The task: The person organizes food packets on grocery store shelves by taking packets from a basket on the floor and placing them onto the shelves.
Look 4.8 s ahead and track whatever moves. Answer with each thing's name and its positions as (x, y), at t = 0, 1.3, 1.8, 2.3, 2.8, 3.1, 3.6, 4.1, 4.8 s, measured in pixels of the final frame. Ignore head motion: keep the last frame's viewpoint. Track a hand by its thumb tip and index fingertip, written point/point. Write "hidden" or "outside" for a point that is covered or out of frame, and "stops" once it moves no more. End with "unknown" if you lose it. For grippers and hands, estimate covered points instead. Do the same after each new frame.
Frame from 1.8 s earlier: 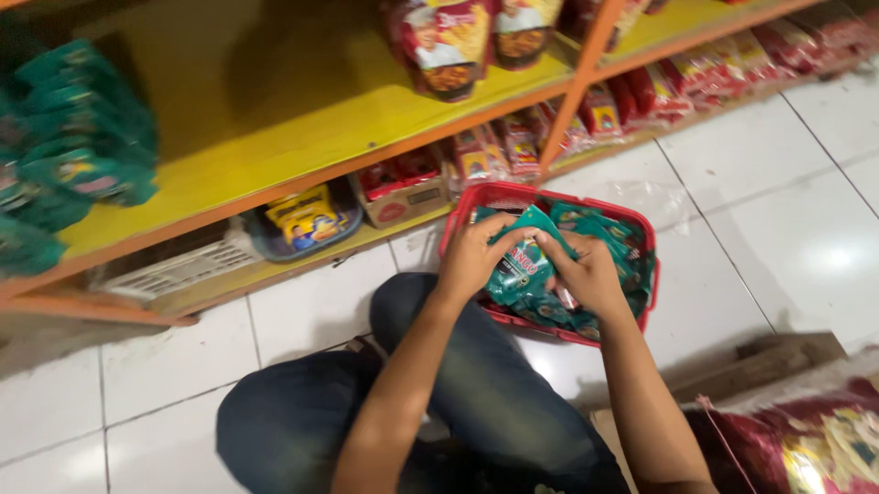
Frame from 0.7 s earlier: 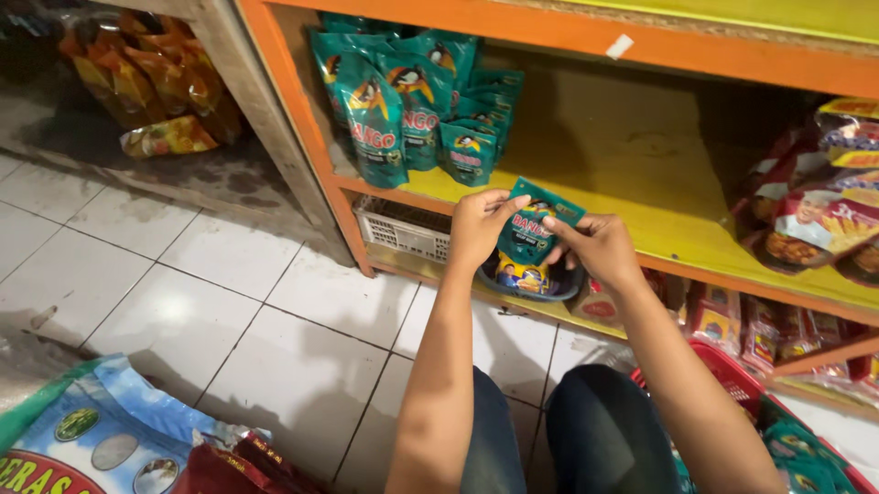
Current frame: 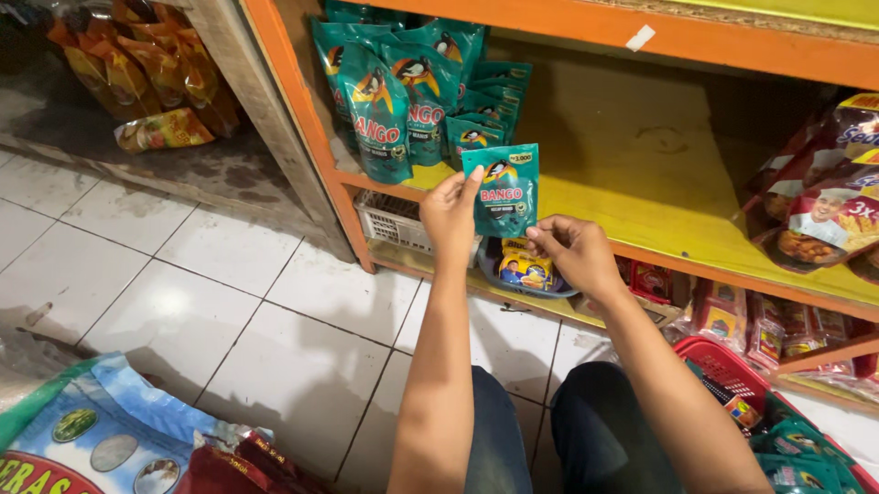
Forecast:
small green Bango sauce pouch: (503, 189) (472, 159) (450, 167) stops
small green Bango sauce pouch: hidden hidden hidden (762, 482) (713, 455) (768, 464) (797, 455) (800, 446) (728, 313)
left hand: (478, 172)/(480, 170) (455, 197)/(450, 167) (557, 213)/(547, 173) (795, 418)/(811, 400) (719, 404)/(741, 392) (746, 407)/(744, 400) (800, 432)/(795, 436) (801, 433)/(798, 430) (724, 287)/(710, 297)
right hand: (532, 231)/(532, 236) (488, 177)/(492, 170) (613, 264)/(610, 252) outside (736, 450)/(728, 428) (802, 465)/(798, 481) (841, 458)/(822, 473) (818, 450)/(808, 467) (745, 349)/(739, 326)

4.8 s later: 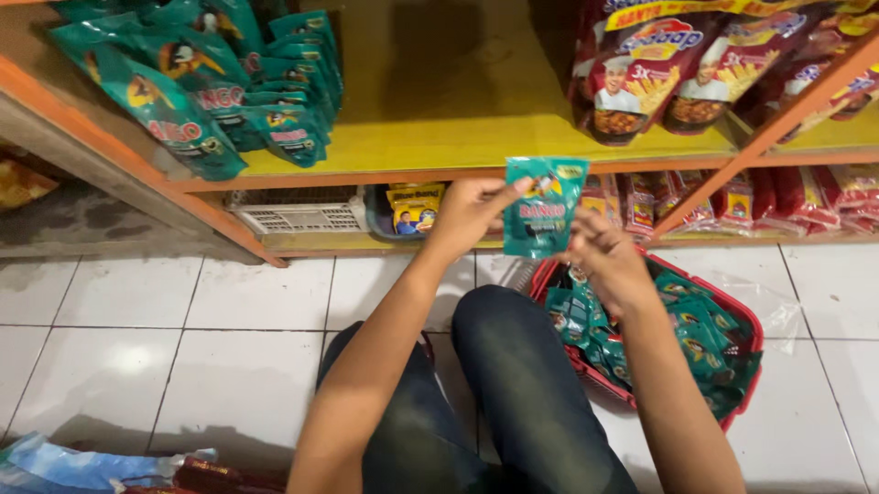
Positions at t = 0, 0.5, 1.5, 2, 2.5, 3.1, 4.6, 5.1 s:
small green Bango sauce pouch: (543, 207) (471, 173) (422, 168) (377, 125) (373, 94) (353, 59) (346, 56) (346, 56)
small green Bango sauce pouch: hidden hidden hidden hidden hidden hidden (584, 322) (622, 318)
left hand: (525, 185)/(528, 197) (442, 164)/(459, 169) (394, 153)/(410, 163) (336, 143)/(332, 127) (357, 153)/(345, 117) (358, 156)/(341, 112) (583, 290)/(596, 279) (616, 305)/(618, 301)
right hand: (571, 234)/(566, 214) (472, 233)/(465, 235) (475, 179)/(476, 156) (398, 123)/(398, 130) (378, 125)/(399, 103) (359, 89)/(369, 66) (598, 353)/(586, 317) (649, 311)/(644, 325)

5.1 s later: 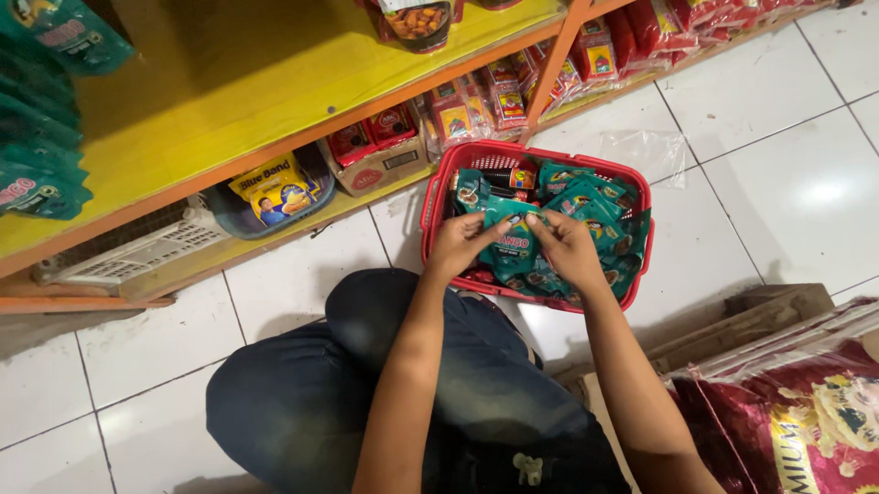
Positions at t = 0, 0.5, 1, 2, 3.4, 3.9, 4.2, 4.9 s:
small green Bango sauce pouch: (511, 237) (456, 212) (269, 172) (107, 45) hidden hidden (83, 35) (83, 35)
small green Bango sauce pouch: hidden hidden hidden hidden (515, 279) (534, 273) (552, 280) (536, 257)
left hand: (501, 226)/(505, 219) (450, 200)/(451, 198) (232, 162)/(243, 164) (99, 152)/(55, 119) (507, 219)/(503, 181) (521, 247)/(525, 226) (546, 280)/(542, 256) (525, 234)/(530, 232)
right hand: (533, 223)/(532, 237) (478, 203)/(474, 207) (289, 158)/(306, 175) (123, 79)/(136, 45) (589, 236)/(591, 222) (555, 280)/(555, 270) (554, 260)/(555, 247) (542, 249)/(543, 253)

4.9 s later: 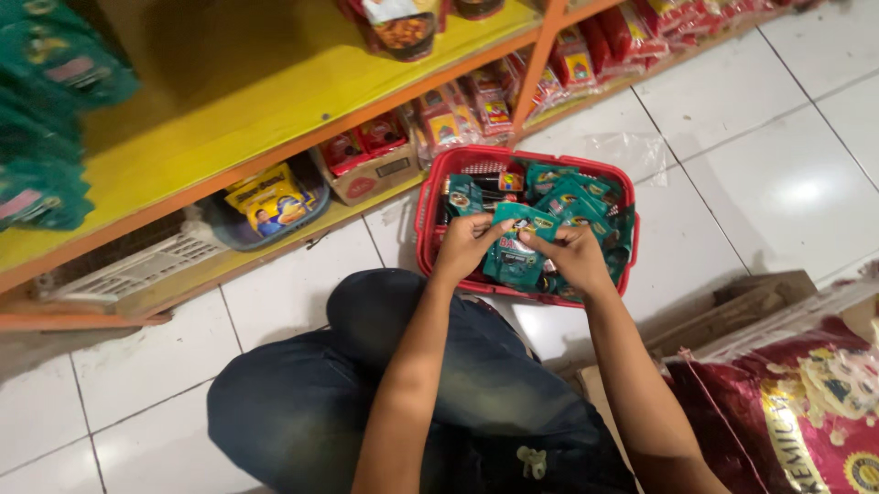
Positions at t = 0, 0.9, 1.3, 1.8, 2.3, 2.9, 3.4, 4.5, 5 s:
small green Bango sauce pouch: (519, 246) (211, 155) (118, 132) (74, 86) stops
small green Bango sauce pouch: hidden hidden hidden hidden hidden (565, 223) (565, 217) (548, 244) (412, 182)
left hand: (509, 226)/(513, 225) (176, 157)/(200, 161) (60, 183)/(37, 158) (82, 173)/(41, 146) (140, 169)/(98, 136) (478, 219)/(476, 183) (530, 247)/(529, 210) (539, 231)/(542, 235) (403, 164)/(405, 157)
right hand: (525, 240)/(527, 245) (252, 150)/(254, 159) (144, 157)/(152, 126) (118, 121)/(122, 98) (160, 137)/(155, 102) (563, 256)/(567, 240) (575, 238)/(600, 214) (563, 237)/(559, 232) (436, 168)/(433, 166)

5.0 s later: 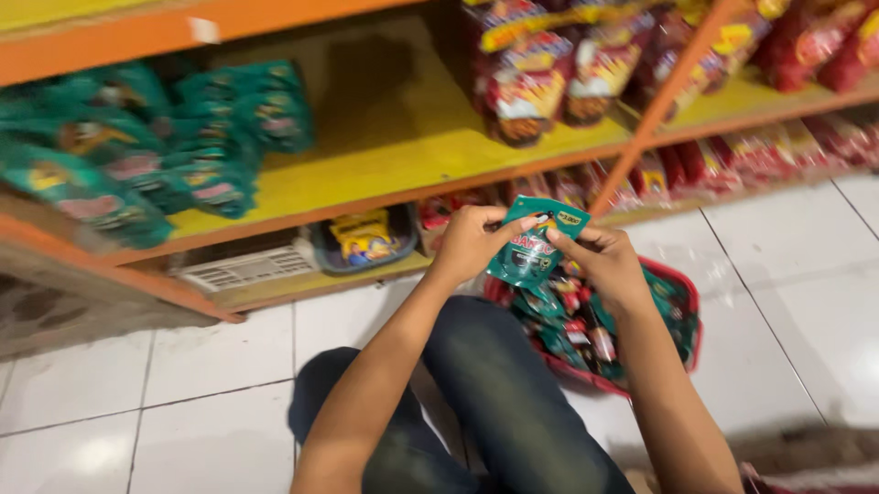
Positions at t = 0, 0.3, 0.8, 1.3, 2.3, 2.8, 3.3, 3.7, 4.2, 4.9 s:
small green Bango sauce pouch: (536, 242) (400, 202) (284, 163) (277, 139) (264, 126) stops
small green Bango sauce pouch: hidden hidden hidden hidden hidden (636, 311) (627, 312) (616, 302) (488, 244) (295, 173)
left hand: (530, 226)/(529, 222) (392, 193)/(394, 187) (258, 179)/(252, 168) (281, 186)/(250, 153) (557, 246)/(552, 216) (618, 293)/(622, 265) (630, 321)/(629, 288) (626, 305)/(620, 297) (487, 235)/(474, 233) (253, 171)/(268, 171)
right hand: (552, 236)/(548, 234) (413, 188)/(415, 194) (298, 153)/(299, 159) (290, 168)/(310, 152) (580, 273)/(579, 257) (654, 324)/(670, 309) (645, 313)/(650, 304) (631, 298)/(633, 311) (508, 236)/(509, 241) (302, 170)/(303, 172)

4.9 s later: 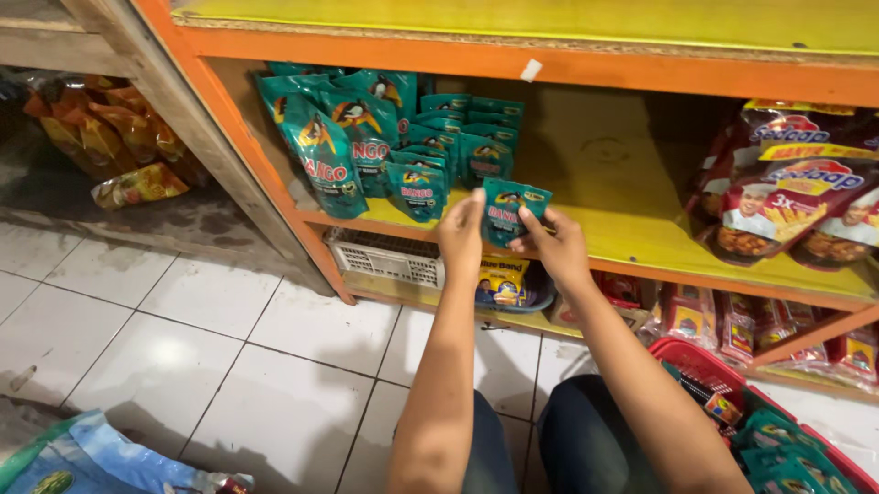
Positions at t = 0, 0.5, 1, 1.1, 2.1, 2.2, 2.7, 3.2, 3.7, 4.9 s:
small green Bango sauce pouch: (512, 213) (488, 184) (482, 189) stops
small green Bango sauce pouch: hidden hidden hidden hidden (818, 492) (804, 490) (831, 487) (822, 486) (804, 493) outside
left hand: (477, 199)/(485, 202) (474, 218)/(469, 196) (479, 222)/(471, 193) (487, 221)/(474, 190) (778, 465)/(794, 444) (774, 465)/(788, 441) outside/(826, 483) (829, 472)/(822, 474) (822, 477)/(812, 477) (819, 469)/(812, 479)
right hand: (523, 213)/(518, 214) (488, 210)/(507, 203) (490, 207)/(508, 194) (509, 214)/(525, 201) outside outside (878, 492)/(871, 490) (849, 489)/(843, 482) (833, 490)/(821, 493) outside

